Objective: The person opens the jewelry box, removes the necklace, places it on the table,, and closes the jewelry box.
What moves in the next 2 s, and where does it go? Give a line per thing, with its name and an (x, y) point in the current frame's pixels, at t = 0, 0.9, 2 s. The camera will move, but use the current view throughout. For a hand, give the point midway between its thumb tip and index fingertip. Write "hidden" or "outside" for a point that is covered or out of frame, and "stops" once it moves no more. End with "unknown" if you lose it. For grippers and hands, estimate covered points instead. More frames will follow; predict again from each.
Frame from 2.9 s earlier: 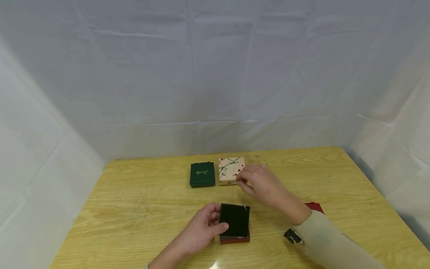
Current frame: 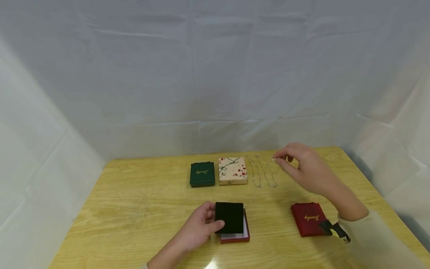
thin silver necklace: (271, 180) (287, 170) (282, 162)
right hand: (268, 161) (287, 150) (279, 133)

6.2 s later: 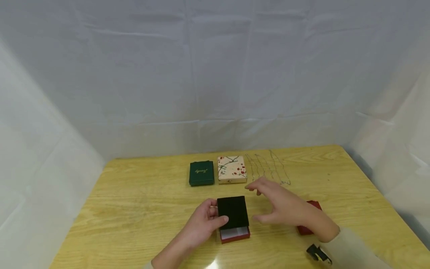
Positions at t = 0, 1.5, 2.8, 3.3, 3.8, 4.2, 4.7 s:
black foam insert: (232, 212) (240, 209) (243, 220) (240, 222) (237, 223) (235, 223) (234, 223)
left hand: (220, 207) (218, 210) (220, 223) stops
right hand: (243, 199) (239, 205) (240, 217) (238, 219) (235, 221) (233, 221) (231, 222)

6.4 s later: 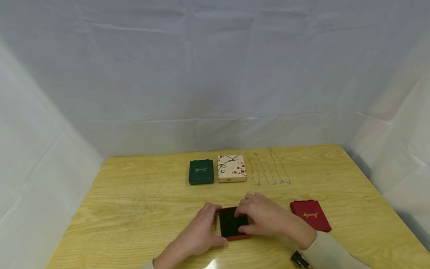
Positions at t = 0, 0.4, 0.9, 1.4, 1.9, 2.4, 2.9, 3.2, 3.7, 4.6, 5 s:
red jewelry box base: (234, 224) (234, 224) (234, 224) (234, 224) (234, 224) (235, 224) (234, 224) (234, 224) (235, 224) (234, 237) (233, 238)
red jewelry box lid with gold lettering: (310, 216) (310, 216) (310, 216) (310, 216) (310, 217) (308, 216) (298, 212) (287, 210) (267, 210) (239, 217) (236, 218)
right hand: (231, 221) (238, 214) (260, 208) (286, 211) (298, 215) (297, 214) (286, 210) (276, 208) (257, 209) (232, 213) (229, 215)

